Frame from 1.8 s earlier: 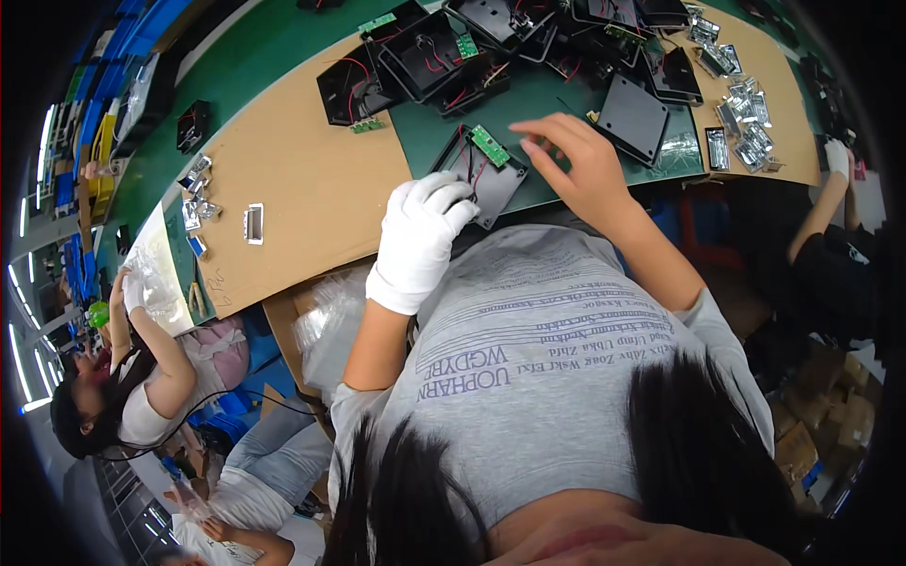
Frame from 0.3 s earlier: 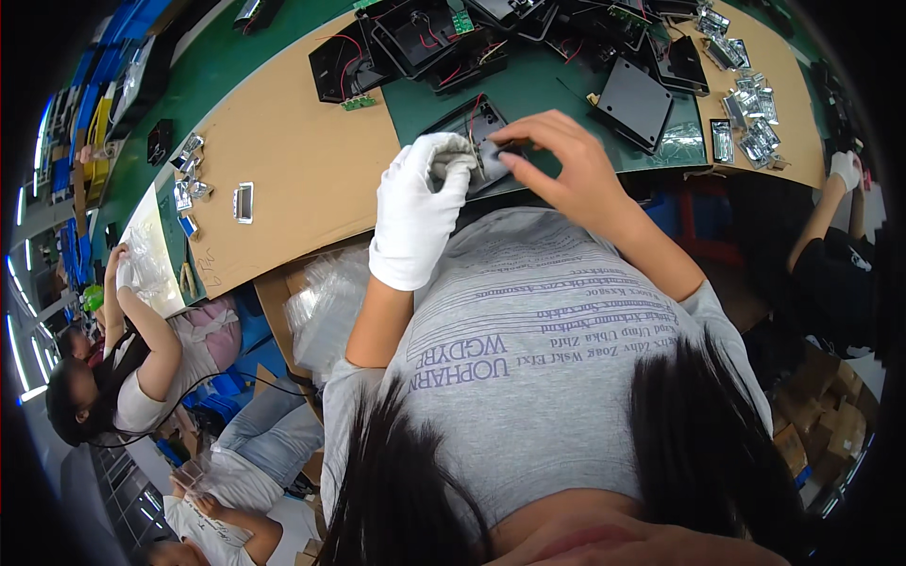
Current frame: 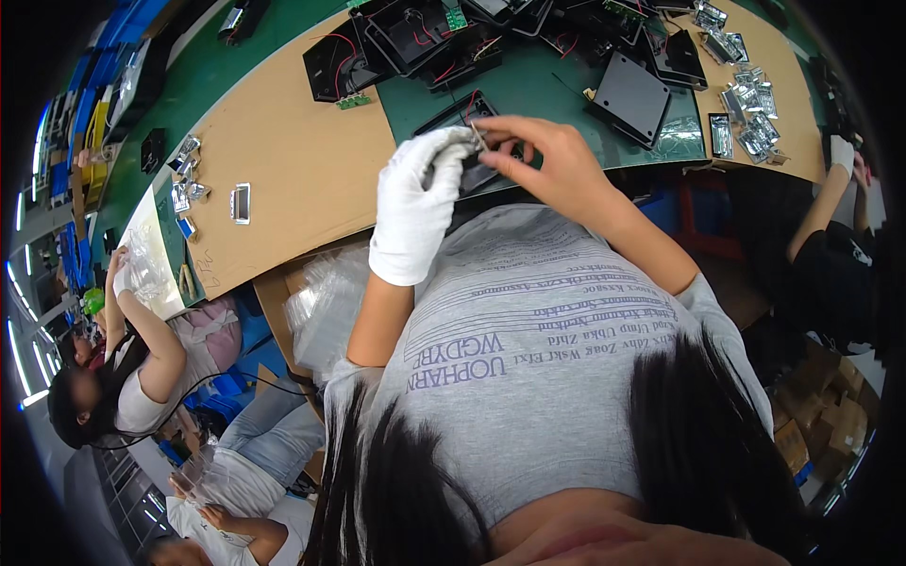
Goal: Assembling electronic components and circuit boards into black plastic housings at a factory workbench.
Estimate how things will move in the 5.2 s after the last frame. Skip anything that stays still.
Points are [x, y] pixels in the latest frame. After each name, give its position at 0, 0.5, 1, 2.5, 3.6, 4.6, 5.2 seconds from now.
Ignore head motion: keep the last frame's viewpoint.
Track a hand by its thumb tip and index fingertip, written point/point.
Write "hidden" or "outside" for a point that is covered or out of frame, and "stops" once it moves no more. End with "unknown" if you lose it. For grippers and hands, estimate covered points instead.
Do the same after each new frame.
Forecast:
small green circuit board: [478, 137] [471, 123] [467, 113] [478, 152] [485, 162] [482, 174] [478, 168]
left hand: [455, 160]/[460, 142] [435, 148]/[440, 130] [460, 168]/[467, 143] [433, 156]/[427, 138] [464, 161]/[463, 138] [478, 193]/[462, 154] [393, 135]/[390, 95]
right hand: [495, 156]/[480, 135] [480, 113]/[466, 112] [490, 133]/[481, 129] [499, 153]/[487, 142] [497, 163]/[480, 150] [503, 171]/[496, 160] [493, 172]/[491, 159]

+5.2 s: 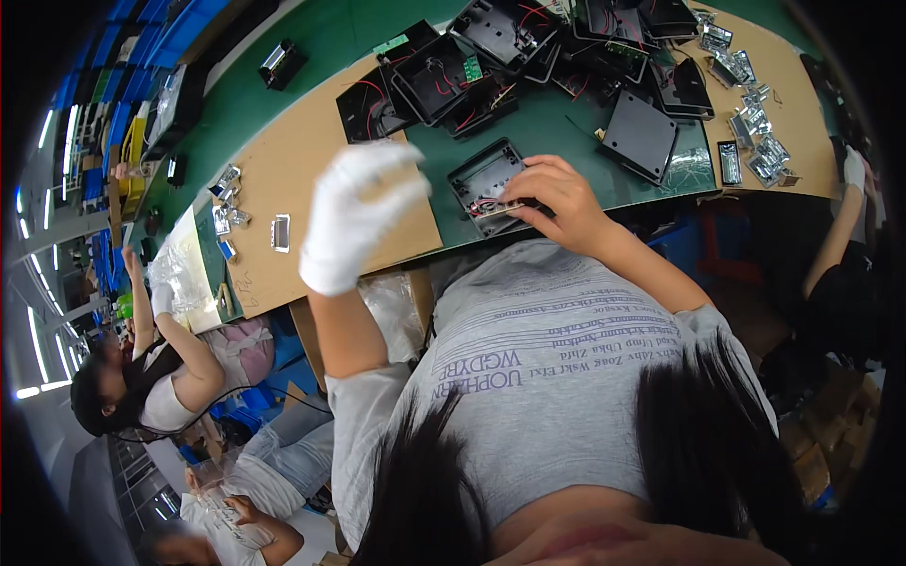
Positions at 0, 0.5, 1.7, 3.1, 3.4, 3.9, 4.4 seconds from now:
black plastic housing with wires: hidden outside [218, 93] [541, 525] stops
left hand: [419, 182]/[415, 145] outside [250, 154]/[244, 127] [536, 496]/[532, 503] [545, 486]/[536, 500] [557, 483]/[550, 496] [553, 506]/[551, 510]
right hand: [512, 213]/[509, 202] [509, 211]/[509, 197] [524, 201]/[518, 190] [535, 69]/[531, 56] [539, 77]/[536, 62] [514, 89]/[511, 74] [523, 81]/[517, 66]

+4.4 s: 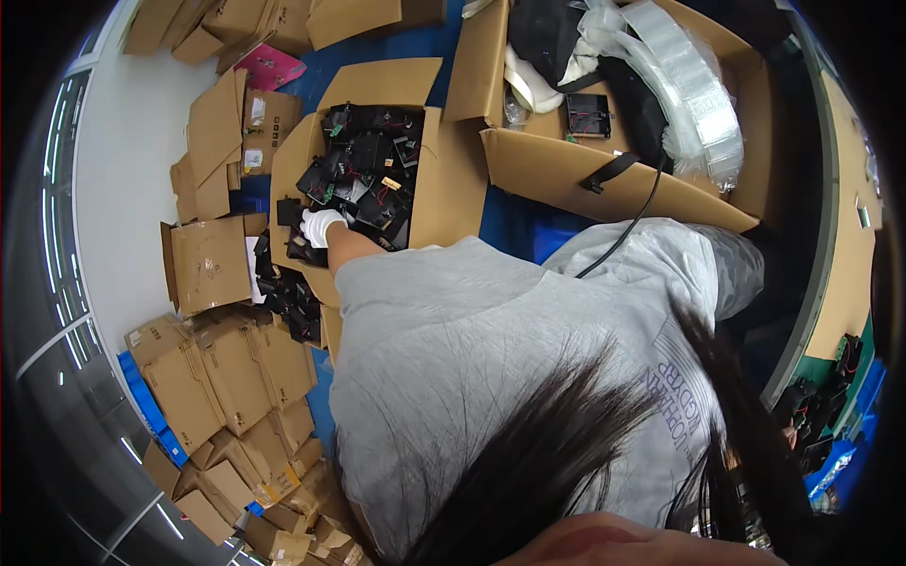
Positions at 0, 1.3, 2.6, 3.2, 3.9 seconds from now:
silver reflector: [862, 212] [832, 365] [800, 421] [796, 419] [795, 410]
left hand: [314, 210]/[306, 207] [832, 350]/[843, 350] [793, 400]/[808, 408] [787, 403]/[805, 419] [785, 396]/[804, 407]
right hand: [787, 431]/[791, 430] [777, 418]/[780, 423] [780, 415]/[782, 427] [769, 424]/[775, 433] [763, 396]/[796, 428]

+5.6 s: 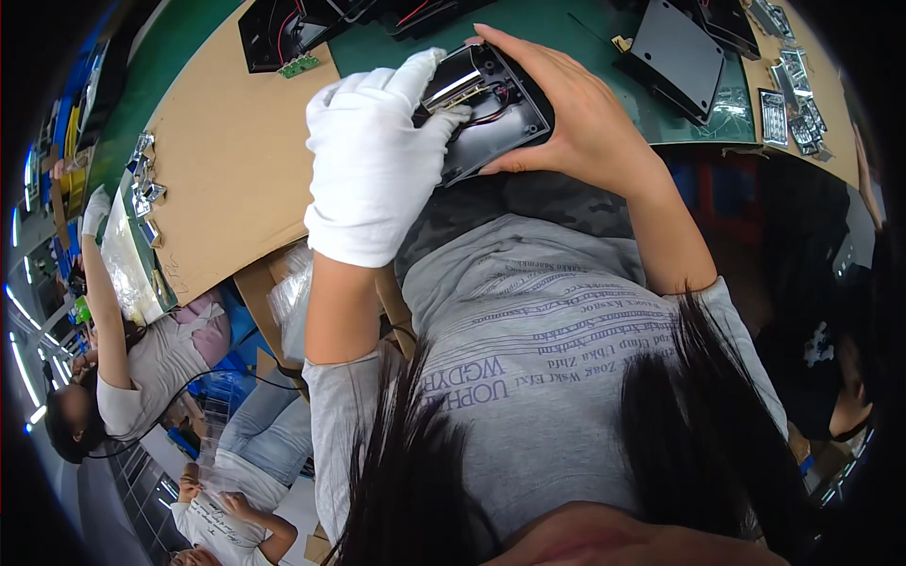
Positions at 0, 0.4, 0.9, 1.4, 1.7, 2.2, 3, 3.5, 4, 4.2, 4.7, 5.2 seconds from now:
black plastic housing with wires: [484, 113] [488, 123] [499, 114] [497, 107] [505, 112] [469, 133] outside [50, 210] stops
silver reflector: [453, 75] [454, 77] [460, 74] [460, 68] [451, 74] [455, 76] outside hidden hidden hidden hidden hidden
left hand: [437, 111]/[437, 57] [442, 109]/[429, 62] [444, 107]/[429, 70] [448, 108]/[436, 68] [447, 91]/[418, 74] [446, 99]/[423, 94] outside [244, 20]/[237, 7] [261, 20]/[253, 9] [252, 19]/[244, 7] [221, 479]/[170, 516] outside

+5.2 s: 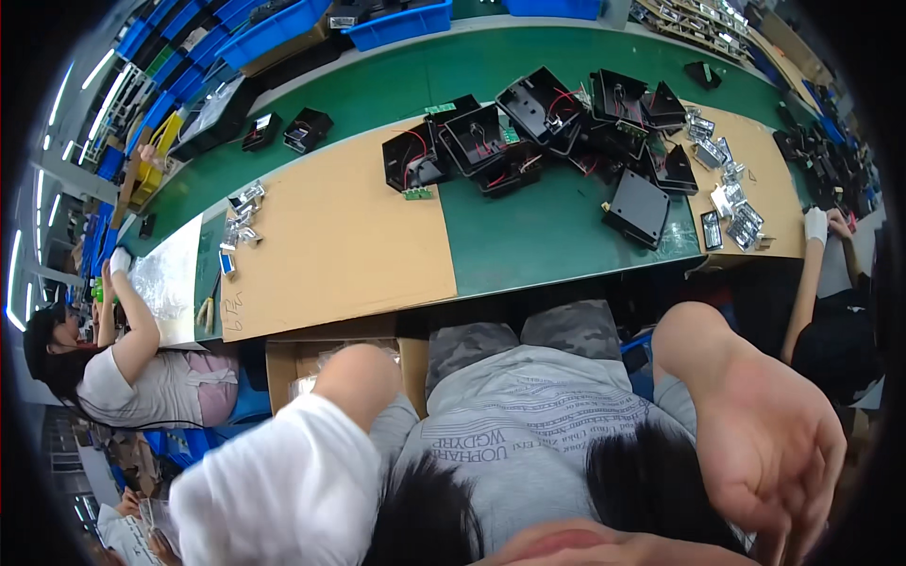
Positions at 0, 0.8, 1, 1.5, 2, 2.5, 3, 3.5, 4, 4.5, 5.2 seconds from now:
black plastic housing with wires: [415, 158] [401, 167] [383, 189] [491, 257] [504, 278] [505, 276] [504, 255] stops
small green circuit board: [418, 194] [418, 194] [400, 226] [426, 229] [452, 232] [477, 236] [512, 263] [508, 255] [495, 248] [499, 251] [516, 255]
left hand: outside [373, 156]/[365, 152] [350, 186]/[341, 180] [477, 245]/[487, 228] [479, 302]/[484, 287] [501, 322]/[507, 296] [502, 325]/[498, 301] [511, 260]/[498, 246] [488, 270]/[484, 267] [483, 257]/[482, 238] [274, 194]/[276, 184]

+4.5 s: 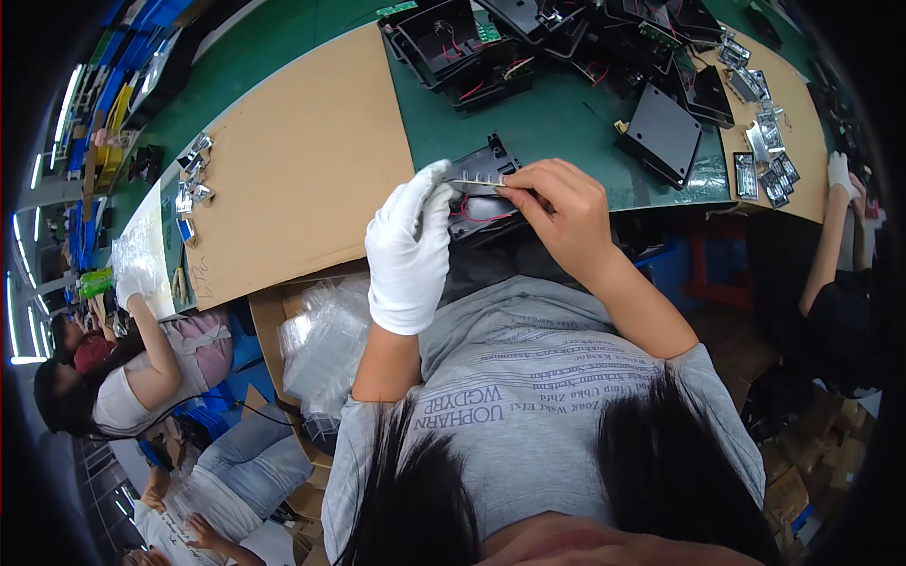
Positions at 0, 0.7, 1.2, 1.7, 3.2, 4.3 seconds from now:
small green circuit board: [477, 183] [502, 183] [492, 199] [486, 209] [492, 190] [476, 186]
silver reflector: hidden [206, 146] hidden hidden [309, 130] [471, 163]
black plastic housing with wires: outside outside outside outside [435, 47] [435, 47]
left hand: [453, 198]/[450, 176] [219, 149]/[221, 136] outside outside [299, 163]/[289, 145] [464, 192]/[450, 152]
right hand: [512, 190]/[511, 185] [517, 191]/[518, 182] [513, 202]/[515, 192] [510, 207]/[512, 198] [517, 191]/[515, 184] [507, 187]/[529, 178]

